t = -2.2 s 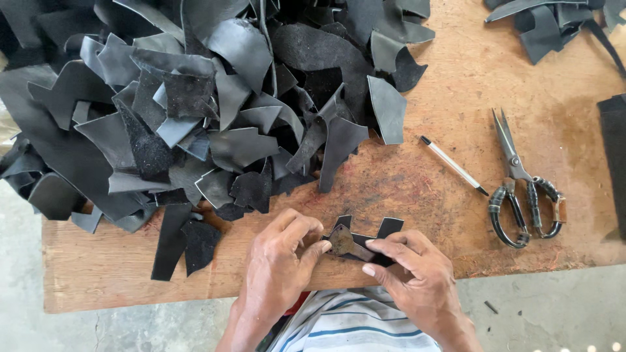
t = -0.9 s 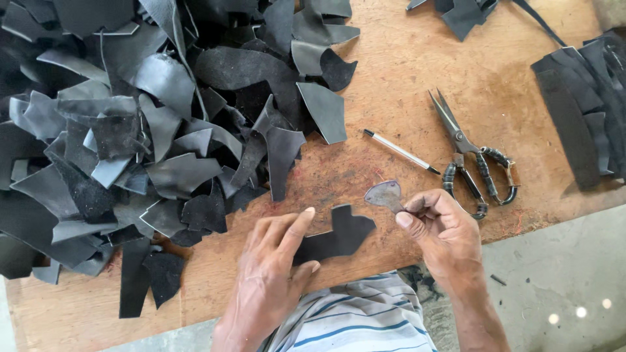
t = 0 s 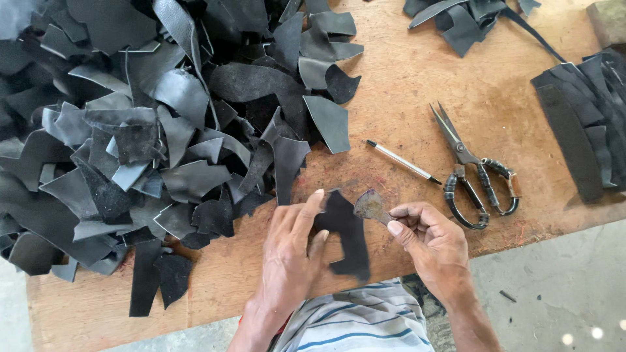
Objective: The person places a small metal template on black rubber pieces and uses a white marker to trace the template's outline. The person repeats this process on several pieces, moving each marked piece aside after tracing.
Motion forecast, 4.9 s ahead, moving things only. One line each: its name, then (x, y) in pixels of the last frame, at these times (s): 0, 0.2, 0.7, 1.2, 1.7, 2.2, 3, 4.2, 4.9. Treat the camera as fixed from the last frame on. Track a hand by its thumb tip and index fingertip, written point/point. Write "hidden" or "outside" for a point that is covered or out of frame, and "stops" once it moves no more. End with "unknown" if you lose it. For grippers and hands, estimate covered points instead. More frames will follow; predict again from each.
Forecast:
small metal template: (374, 207) (376, 204) (347, 225) (351, 221) (341, 228) (333, 227) (344, 234) (392, 204) (376, 220)
notched black rubber piece: (345, 232) (347, 224) (341, 213) (348, 211) (351, 234) (351, 234) (361, 249) (347, 240) (334, 236)
left hand: (323, 234)/(317, 191) (329, 248)/(306, 202) (330, 256)/(304, 202) (351, 254)/(309, 196) (315, 247)/(288, 203) (324, 264)/(304, 235) (368, 297)/(352, 257) (379, 282)/(350, 260) (312, 274)/(295, 230)
right hand: (393, 226)/(394, 214) (394, 225)/(396, 212) (368, 244)/(365, 231) (373, 224)/(371, 211) (361, 226)/(368, 219) (353, 228)/(363, 226) (377, 245)/(374, 234) (415, 219)/(417, 206) (406, 231)/(399, 215)

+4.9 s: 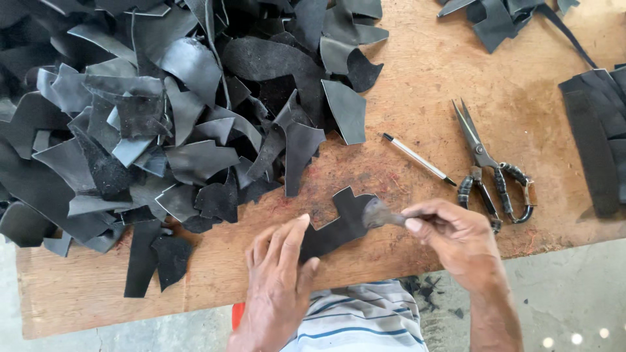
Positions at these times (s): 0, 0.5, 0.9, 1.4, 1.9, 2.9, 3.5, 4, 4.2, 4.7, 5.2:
small metal template: (380, 214) (353, 220) (366, 199) (367, 196) (344, 211) (351, 217) (347, 217) (350, 221) stops
notched black rubber piece: (338, 227) (328, 224) (359, 235) (372, 229) (357, 218) (366, 225) (360, 225) (360, 229) stops
left hand: (313, 263)/(299, 217) (290, 242)/(292, 196) (340, 294)/(321, 229) (353, 237)/(341, 187) (330, 248)/(315, 212) (361, 286)/(351, 246) (323, 234)/(301, 188) (332, 235)/(330, 210) (330, 234)/(331, 212) (313, 236)/(330, 214) (335, 230)/(330, 215)
right hand: (410, 227)/(405, 211) (378, 218)/(376, 211) (390, 207)/(390, 200) (394, 209)/(395, 203) (369, 218)/(370, 206) (385, 225)/(392, 213) stops

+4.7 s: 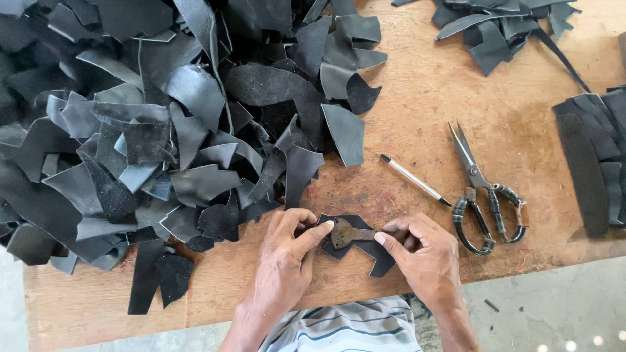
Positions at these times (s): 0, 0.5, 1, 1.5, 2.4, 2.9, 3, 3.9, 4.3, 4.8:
small metal template: (348, 234) (347, 233) (346, 234) (346, 226) (356, 216) (362, 216) (362, 215) (365, 214) (366, 215) (370, 217)
white marker pen: (416, 180) (416, 180) (416, 180) (417, 179) (390, 214) (383, 222) (378, 219) (367, 237) (371, 229) (362, 233)
notched black rubber piece: (359, 241) (360, 241) (357, 240) (366, 239) (349, 214) (355, 214) (355, 213) (357, 215) (359, 214) (364, 216)
left hand: (312, 246)/(329, 224) (333, 240)/(329, 226) (332, 240)/(327, 226) (343, 268)/(354, 233) (390, 274)/(375, 232) (403, 274)/(387, 234) (405, 276)/(388, 236) (409, 284)/(396, 246) (411, 284)/(400, 246) (418, 288)/(408, 249)
right hand: (379, 239)/(386, 229) (382, 236)/(386, 227) (376, 241)/(374, 227) (420, 203)/(425, 180) (367, 210)/(367, 199) (372, 214)/(370, 203) (372, 214)/(369, 202) (365, 235)/(364, 226) stops

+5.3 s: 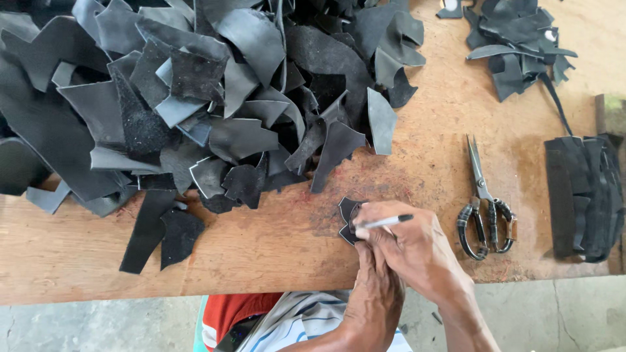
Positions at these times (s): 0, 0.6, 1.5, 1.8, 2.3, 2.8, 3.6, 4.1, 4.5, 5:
small metal template: (355, 217) (358, 215) (361, 221) (361, 221) (357, 220) (352, 218) (345, 224) stops
white marker pen: (383, 222) (388, 219) (402, 210) (403, 209) (384, 222) (394, 206) (389, 220) (388, 222) (379, 212) (383, 215)
notched black rubber piece: (347, 217) (350, 216) (351, 221) (350, 221) (348, 219) (340, 215) (355, 237) stops
left hand: (390, 294)/(386, 255) (394, 290)/(396, 244) (395, 286)/(395, 239) (395, 289)/(395, 245) (392, 289)/(391, 247) (365, 279)/(368, 237) (346, 279)/(365, 237) stops
right hand: (366, 230)/(364, 220) (368, 223)/(366, 213) (374, 212)/(373, 204) (373, 214)/(372, 206) (366, 227)/(361, 220) (365, 207)/(365, 199) (368, 220)/(364, 213) (367, 226)/(365, 216) (360, 212)/(357, 207) (364, 216)/(361, 209)

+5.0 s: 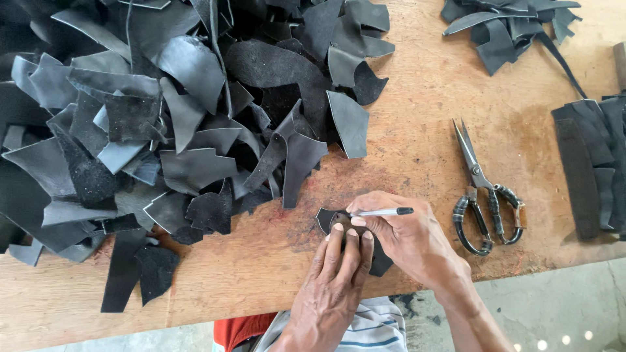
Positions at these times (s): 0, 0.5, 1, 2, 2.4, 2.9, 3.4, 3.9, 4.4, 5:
small metal template: (344, 223) (345, 224) (344, 223) (366, 228) (368, 229) hidden hidden hidden hidden hidden
white marker pen: (380, 212) (400, 229) (394, 231) (417, 236) (417, 233) (425, 244) (421, 247) (403, 239) (396, 246) (392, 245)
notched black rubber piece: (358, 236) (364, 237) (362, 238) (372, 245) (373, 245) (376, 248) (374, 249) (371, 252) (373, 263) (371, 261)
left hand: (351, 281)/(364, 234) (354, 281)/(365, 236) (351, 282)/(363, 236) (328, 244)/(365, 227) (330, 236)/(365, 227) (342, 229)/(362, 226) (347, 227)/(366, 225) (339, 229)/(360, 234) (344, 230)/(355, 235) (346, 234)/(351, 237)
right hand: (361, 215)/(357, 209) (378, 232)/(375, 220) (374, 232)/(372, 223) (386, 236)/(387, 225) (389, 236)/(388, 226) (383, 239)/(382, 234) (382, 242)/(378, 235) (370, 240)/(370, 231) (362, 243)/(359, 235) (357, 246)/(355, 234)

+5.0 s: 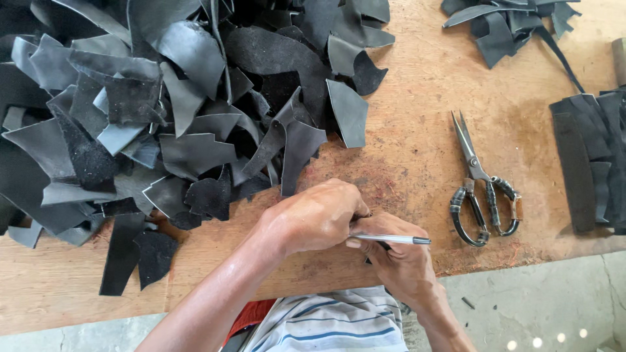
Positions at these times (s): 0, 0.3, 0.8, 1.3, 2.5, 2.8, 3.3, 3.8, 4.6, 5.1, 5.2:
small metal template: hidden hidden hidden (355, 201) (388, 177) (388, 177) (388, 177) (388, 177) (388, 177) (384, 173) (383, 173)
white marker pen: (390, 238) (390, 239) (406, 232) (372, 199) (393, 183) (393, 183) (393, 183) (393, 183) (403, 164) (399, 161) (399, 161)
notched black rubber piece: (370, 255) (370, 257) (373, 246) (348, 221) (351, 223) (354, 238) outside stops
five-sided black rubber piece: (347, 112) (347, 112) (347, 112) (347, 112) (347, 112) (347, 112) (347, 112) (362, 113) (346, 172) (318, 217) (317, 213)
left hand: (345, 227)/(350, 231) (347, 229)/(353, 231) (337, 221)/(361, 222) (312, 227)/(316, 216) (317, 237)/(330, 196) (323, 182)/(322, 155) (331, 191)/(329, 172) (329, 180)/(322, 156) (329, 169)/(339, 150) (302, 205)/(297, 187) (298, 202)/(290, 191)
right hand: (356, 240)/(353, 228) (356, 241)/(355, 229) (373, 233)/(373, 221) (367, 212)/(378, 202) (353, 235)/(367, 212) (355, 240)/(348, 221) (376, 175)/(383, 152) (365, 125)/(368, 101) (414, 163)/(421, 159) (388, 185)/(391, 173) (384, 189)/(393, 174)

